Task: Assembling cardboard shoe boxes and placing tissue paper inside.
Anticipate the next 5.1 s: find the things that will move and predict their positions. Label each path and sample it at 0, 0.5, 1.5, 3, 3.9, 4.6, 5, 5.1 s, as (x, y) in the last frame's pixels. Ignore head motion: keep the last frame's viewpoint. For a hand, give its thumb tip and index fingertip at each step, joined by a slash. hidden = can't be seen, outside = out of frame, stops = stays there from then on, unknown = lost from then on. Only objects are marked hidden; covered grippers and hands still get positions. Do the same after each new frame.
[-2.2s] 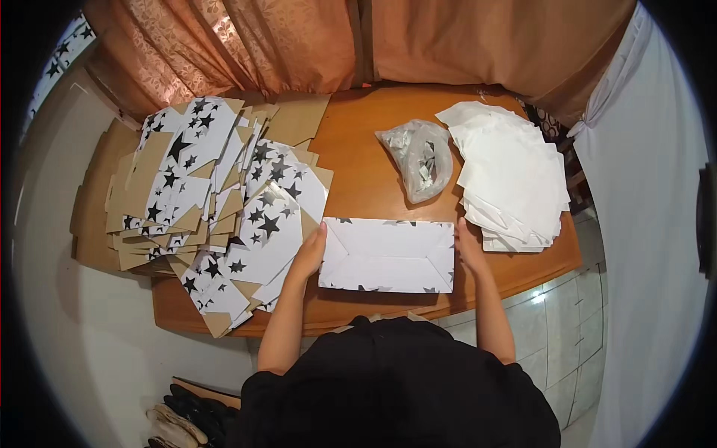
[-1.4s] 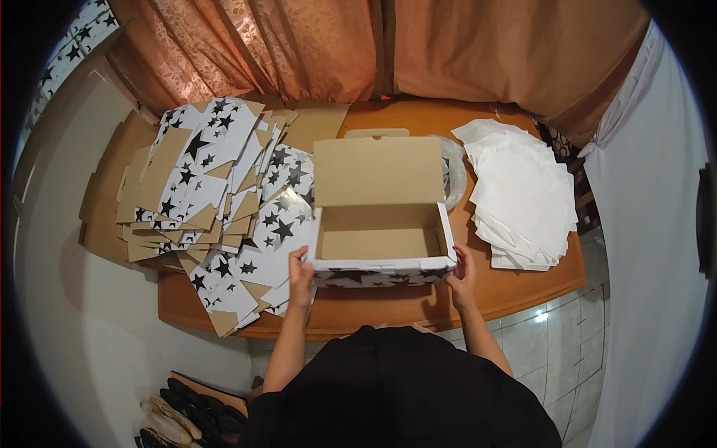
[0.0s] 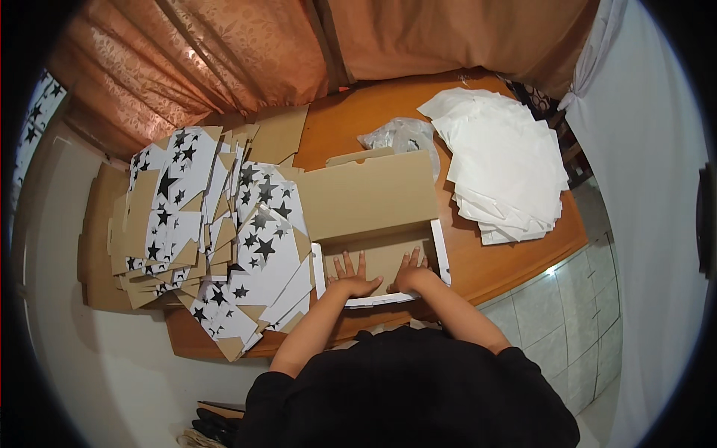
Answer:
white tissue paper sheet: (505, 162) (505, 162) (508, 162) (555, 212) (451, 237) (367, 264) (374, 252) (376, 249)
left hand: (385, 281)/(360, 254) (381, 277)/(359, 255) (372, 227)/(383, 219) (514, 214)/(521, 220) (424, 275)/(421, 259) (314, 254)/(293, 213) (339, 229)/(320, 202) (341, 227)/(321, 200)
right hand: (387, 290)/(407, 253) (386, 288)/(388, 252) (526, 227)/(529, 214) (617, 224)/(613, 220) (504, 252)/(491, 225) (428, 272)/(424, 257) (415, 248)/(426, 244) (416, 246)/(428, 242)

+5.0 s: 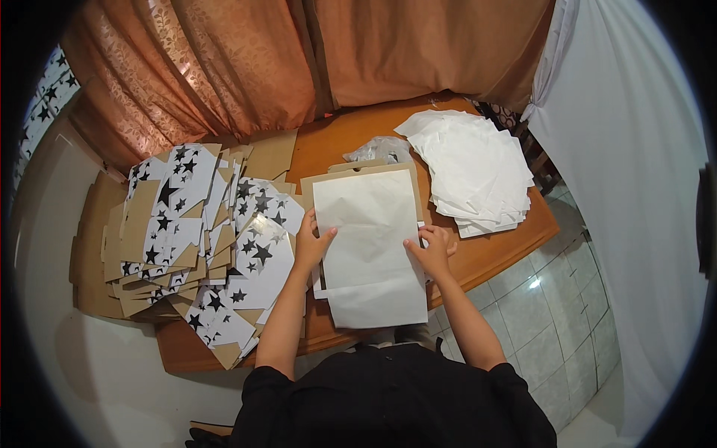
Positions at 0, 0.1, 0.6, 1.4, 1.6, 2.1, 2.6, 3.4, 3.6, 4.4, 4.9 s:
white tissue paper sheet: (369, 249) (370, 247) (368, 245) (383, 260) stops
small silica gel packet: hidden hidden hidden hidden hidden hidden (408, 154) (448, 227) (447, 235) (427, 232) (434, 236)
left hand: (337, 229)/(320, 207) (338, 229)/(320, 205) (387, 274)/(397, 255) (383, 277)/(379, 280) (372, 293)/(369, 287) (352, 242)/(353, 237) (367, 252)/(366, 245) (363, 261)/(362, 258) (364, 258)/(363, 240) (379, 274)/(382, 256) (374, 268)/(379, 225)
right hand: (404, 244)/(414, 241) (405, 243)/(415, 240) (410, 245)/(415, 244) (434, 229)/(437, 221) (428, 187)/(426, 180) (397, 175)/(398, 168) (403, 164)/(407, 161) (445, 235)/(448, 232) (444, 244)/(447, 240) (429, 241)/(430, 237) (434, 244)/(436, 241)

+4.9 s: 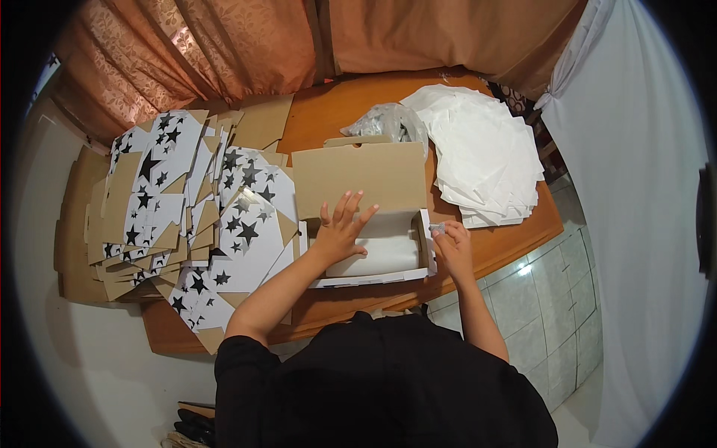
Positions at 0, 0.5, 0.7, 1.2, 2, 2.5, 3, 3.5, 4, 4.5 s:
star-patterned shoe box: (364, 230) (364, 230) (364, 230) (364, 230) (366, 245) (361, 238) (363, 236) stops
small silica gel packet: (437, 228) (438, 226) (417, 224) (359, 251) (359, 251) hidden hidden hidden hidden hidden
left hand: (366, 254)/(375, 208) (363, 256)/(358, 250) (362, 270)/(361, 259) (304, 260)/(302, 245) (342, 287)/(339, 276) (359, 291)/(362, 287) (343, 272)/(336, 258) stops
right hand: (434, 234)/(436, 230) (435, 232)/(436, 228) (419, 231)/(419, 229) (396, 216)/(408, 191) (415, 221)/(445, 190) (403, 261)/(420, 240) (403, 264)/(415, 250) (413, 260)/(412, 246) (375, 274)/(368, 267) (372, 265)/(370, 254)

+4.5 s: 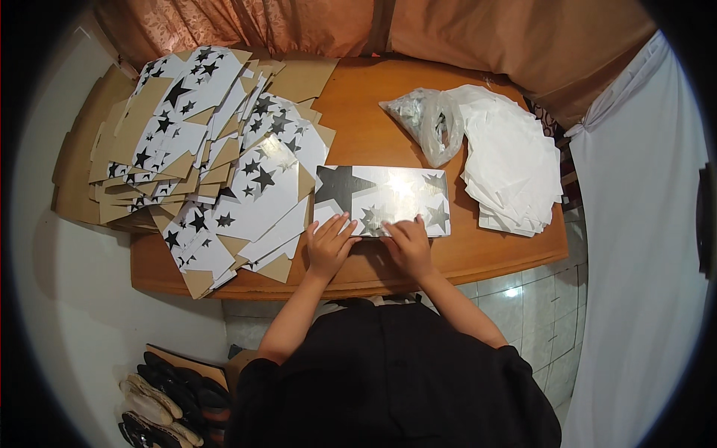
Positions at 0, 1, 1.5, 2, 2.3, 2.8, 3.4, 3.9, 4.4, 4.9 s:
star-patterned shoe box: (381, 203) (381, 199) (318, 151) (200, 91) hidden hidden hidden hidden hidden hidden
left hand: (358, 239)/(354, 224) (331, 221)/(316, 205) (239, 203)/(232, 183) (118, 245)/(89, 220) unknown
right hand: (386, 239)/(387, 227) (418, 243)/(435, 218) (390, 207)/(430, 169) (334, 135)/(386, 79) unknown

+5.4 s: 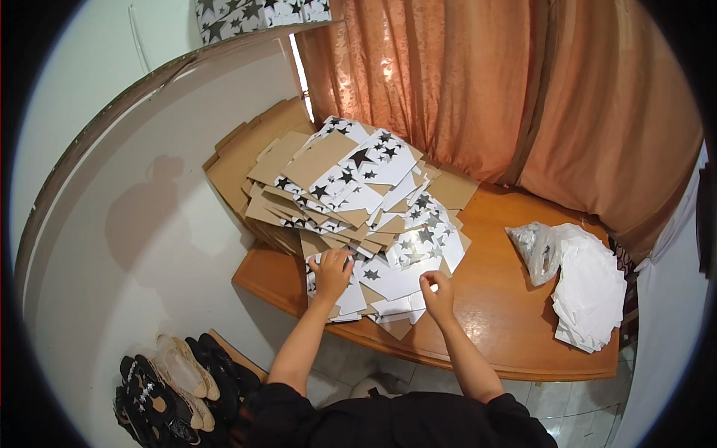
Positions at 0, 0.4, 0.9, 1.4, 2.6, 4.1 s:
star-patterned shoe box: (342, 166) (340, 165) (380, 153) (477, 254) (553, 300) (529, 304)
left hand: (351, 263)/(349, 254) (349, 228)/(350, 215) (344, 148)/(342, 145) (376, 183)/(380, 196) (485, 273)/(494, 280) (481, 254)/(479, 241)
right hand: (422, 279)/(423, 278) (435, 307)/(437, 305) (467, 313)/(468, 312) (561, 326)/(564, 314) (567, 317)/(561, 305) (562, 292)/(558, 288)

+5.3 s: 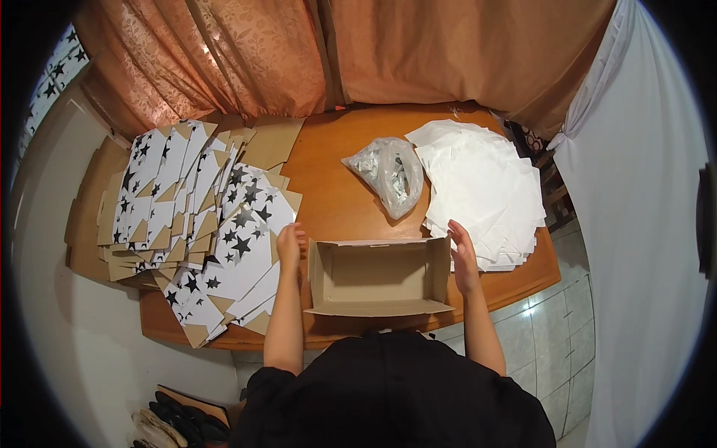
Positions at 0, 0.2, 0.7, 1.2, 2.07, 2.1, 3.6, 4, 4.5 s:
star-patterned shoe box: (379, 277) (379, 277) (375, 269) (383, 268) (374, 266) (375, 267) (378, 270) (379, 268) (361, 257)
left hand: (291, 227)/(298, 229) (275, 240)/(279, 231) (313, 311)/(287, 246) (327, 278)/(314, 257) (341, 288)/(340, 270) (341, 288)/(340, 270) (343, 262)/(315, 227) (342, 256)/(320, 233) (252, 238)/(277, 251)
right hand: (455, 246)/(449, 222) (434, 267)/(445, 227) (465, 254)/(465, 225) (467, 254)/(465, 229) (413, 255)/(422, 224) (415, 255)/(424, 224) (413, 256)/(430, 242) (416, 253)/(433, 238) (452, 214)/(438, 227)

